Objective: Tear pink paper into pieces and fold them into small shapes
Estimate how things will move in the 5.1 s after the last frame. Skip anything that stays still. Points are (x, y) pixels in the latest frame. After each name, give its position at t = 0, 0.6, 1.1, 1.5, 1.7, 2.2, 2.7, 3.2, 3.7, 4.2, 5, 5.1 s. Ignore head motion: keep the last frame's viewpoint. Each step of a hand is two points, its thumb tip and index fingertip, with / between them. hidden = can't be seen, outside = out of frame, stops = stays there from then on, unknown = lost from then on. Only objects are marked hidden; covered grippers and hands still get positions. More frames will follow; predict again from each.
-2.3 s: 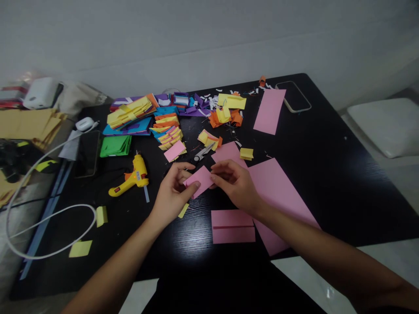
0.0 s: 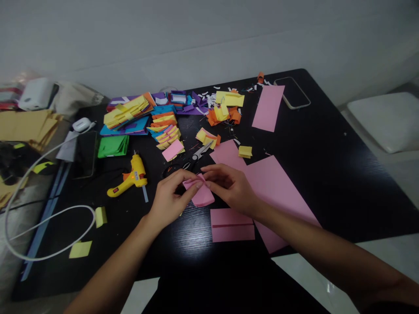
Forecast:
small folded pink paper: (201, 191) (199, 190) (205, 193) (206, 197) (204, 196) (202, 196) (203, 192) (210, 194) (199, 193) (200, 189) stops
right hand: (204, 185)/(200, 171) (204, 180)/(203, 174) (204, 179)/(203, 175) (204, 183)/(204, 184) (204, 181)/(203, 181) (203, 181)/(202, 181) (205, 179)/(206, 173) stops

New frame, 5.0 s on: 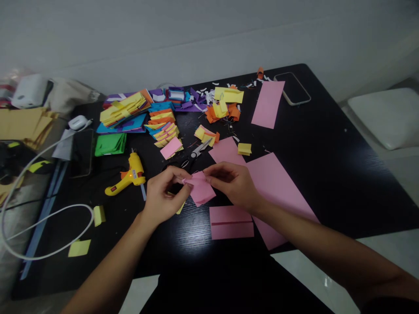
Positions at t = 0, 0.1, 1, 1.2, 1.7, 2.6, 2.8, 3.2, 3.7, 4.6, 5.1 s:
small folded pink paper: (200, 188) (200, 189) (197, 190) (196, 189) (199, 190) (200, 191) (201, 191) (201, 192) (202, 194) (200, 194) (204, 197)
left hand: (191, 182)/(189, 180) (190, 183)/(189, 180) (194, 179)/(189, 177) (193, 178)/(189, 176) (193, 178)/(193, 173) (193, 179)/(194, 179) (194, 178)/(194, 178) (195, 179)/(196, 180) (196, 180)/(196, 182) (194, 178)/(195, 181) (197, 181)/(198, 184)
right hand: (204, 179)/(204, 173) (204, 179)/(204, 173) (203, 183)/(198, 176) (200, 186)/(197, 174) (200, 186)/(197, 175) (200, 185)/(196, 177) (200, 185)/(197, 178) (200, 186)/(198, 176) (198, 188)/(199, 184) (203, 188)/(200, 182) (197, 188)/(202, 184)

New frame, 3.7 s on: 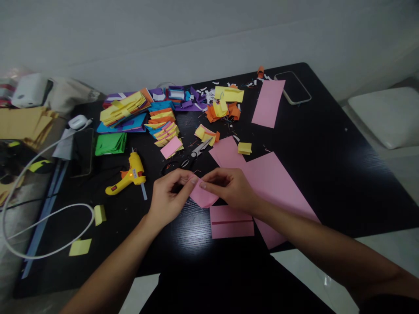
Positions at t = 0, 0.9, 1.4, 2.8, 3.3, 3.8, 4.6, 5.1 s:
left hand: (196, 180)/(197, 181) (194, 178)/(195, 180) (197, 180)/(199, 183) (202, 192)/(205, 180) (198, 186)/(201, 179) (199, 176)/(199, 182) (197, 174)/(196, 181) (196, 175)/(196, 179)
right hand: (198, 187)/(200, 184) (203, 187)/(200, 182) (198, 187)/(202, 183) (201, 186)/(205, 183) (202, 181)/(201, 177) (202, 180)/(201, 175) (199, 186)/(203, 180) (199, 186)/(203, 181)

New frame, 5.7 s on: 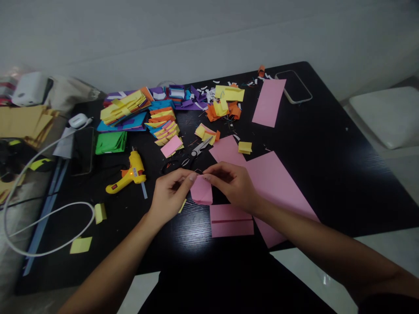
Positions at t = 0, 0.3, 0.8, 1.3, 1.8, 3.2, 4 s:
small folded pink paper: (202, 190) (203, 188) (202, 189) (199, 188) (199, 191) (201, 199) (207, 181)
left hand: (195, 176)/(198, 179) (198, 177)/(199, 178) (196, 178)/(198, 181) (196, 176)/(197, 178) (197, 179)/(198, 180) (201, 182)/(200, 186) (194, 176)/(195, 181)
right hand: (202, 177)/(203, 175) (204, 175)/(204, 173) (201, 181)/(203, 173) (200, 185)/(202, 173) (200, 183)/(201, 177) (204, 184)/(205, 184) (212, 166)/(214, 169)

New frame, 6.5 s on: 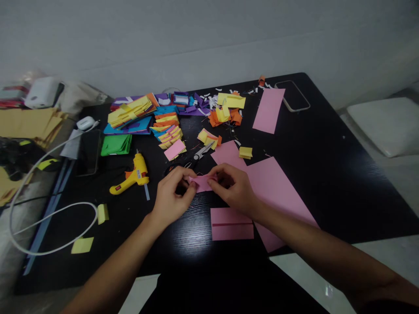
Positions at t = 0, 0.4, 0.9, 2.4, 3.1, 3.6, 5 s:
left hand: (195, 183)/(197, 179) (198, 182)/(200, 183) (199, 182)/(201, 180) (200, 179)/(195, 171) (202, 179)/(195, 175) (200, 178)/(195, 177) (202, 180)/(198, 179)
right hand: (208, 180)/(209, 177) (206, 182)/(207, 179) (209, 179)/(205, 179) (205, 178)/(209, 173) (215, 175)/(207, 166) (212, 175)/(208, 168) (207, 175)/(209, 176)

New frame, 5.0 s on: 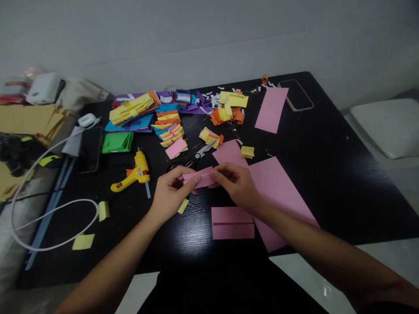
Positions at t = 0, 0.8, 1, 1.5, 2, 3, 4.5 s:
left hand: (203, 178)/(199, 178) (199, 176)/(196, 177) (199, 176)/(196, 177) (195, 172)/(194, 173) (202, 176)/(198, 179) (197, 177)/(199, 170) (198, 172)/(195, 177)
right hand: (208, 174)/(210, 175) (210, 171)/(211, 178) (207, 177)/(210, 178) (210, 172)/(211, 176) (205, 176)/(208, 172) (207, 176)/(211, 175) (206, 181)/(211, 164)

